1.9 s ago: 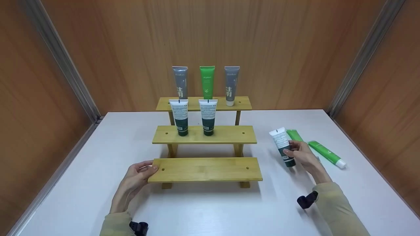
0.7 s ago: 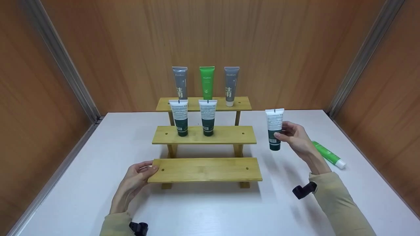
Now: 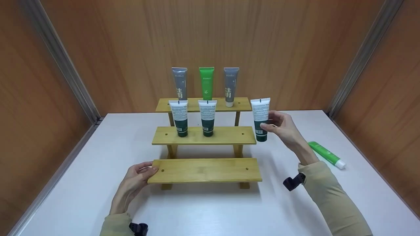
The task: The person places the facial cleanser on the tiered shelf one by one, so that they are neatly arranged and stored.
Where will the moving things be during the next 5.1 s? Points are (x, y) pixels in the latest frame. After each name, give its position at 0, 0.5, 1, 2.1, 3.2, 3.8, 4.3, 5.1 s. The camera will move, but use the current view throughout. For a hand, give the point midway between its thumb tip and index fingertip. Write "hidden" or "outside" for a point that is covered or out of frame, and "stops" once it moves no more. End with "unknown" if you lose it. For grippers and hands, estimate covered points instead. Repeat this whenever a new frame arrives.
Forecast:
white and dark green tube: (261, 119) (251, 116) (242, 116) (234, 118) stops
right hand: (257, 119) (248, 116) (239, 116) (231, 117) (233, 119) (280, 133) (294, 144) (293, 148)

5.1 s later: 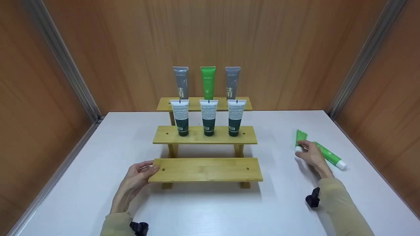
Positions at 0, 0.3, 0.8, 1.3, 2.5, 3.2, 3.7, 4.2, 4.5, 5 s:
bright green tube: (300, 141) (299, 142) (293, 147) (288, 153) (286, 154) (286, 151) (286, 149) (285, 146) (283, 144) (279, 142)
right hand: (294, 148) (292, 148) (292, 149) (290, 152) (286, 154) (286, 152) (285, 152) (283, 148) (280, 146) (275, 143)

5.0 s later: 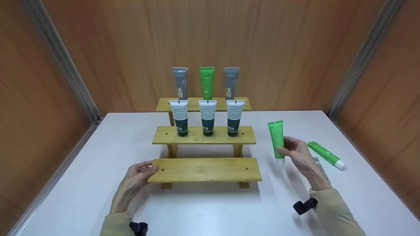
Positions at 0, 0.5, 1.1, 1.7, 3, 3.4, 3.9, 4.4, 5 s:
bright green tube: (278, 142) (272, 140) (260, 140) (244, 142) (202, 148) (193, 150) (183, 151) (179, 152) (177, 153)
right hand: (274, 143) (268, 142) (254, 142) (240, 144) (198, 148) (189, 150) (181, 152) (176, 152) (174, 153)

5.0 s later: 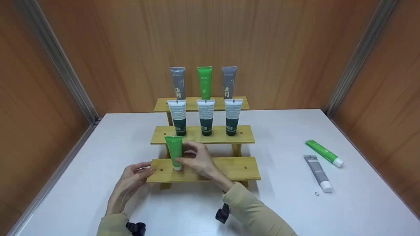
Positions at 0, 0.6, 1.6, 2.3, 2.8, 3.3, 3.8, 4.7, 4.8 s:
right hand: (173, 153) (174, 153) (229, 155) (301, 158) (316, 167) (316, 169) (316, 169) (312, 171) (312, 171)

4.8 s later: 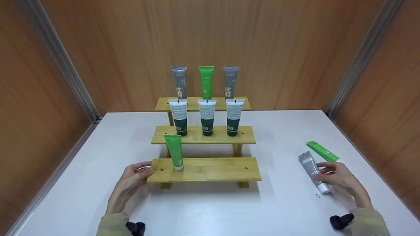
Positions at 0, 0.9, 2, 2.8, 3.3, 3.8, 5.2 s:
gray tube with white cap: (314, 172) (307, 160) (291, 150) (268, 149) (254, 149) (240, 149) (211, 151)
right hand: (313, 172) (306, 163) (289, 152) (265, 150) (250, 150) (237, 149) (208, 151)

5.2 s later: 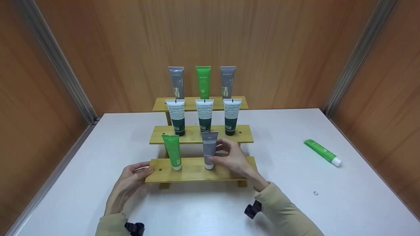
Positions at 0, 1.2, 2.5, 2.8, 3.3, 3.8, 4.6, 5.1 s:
bright green tube: (322, 152) (322, 152) (322, 152) (322, 152) (322, 152) (320, 150) (315, 154) (315, 160)
right hand: (206, 151) (201, 151) (262, 148) (286, 145) (312, 149) (315, 152) (314, 152) (312, 154)

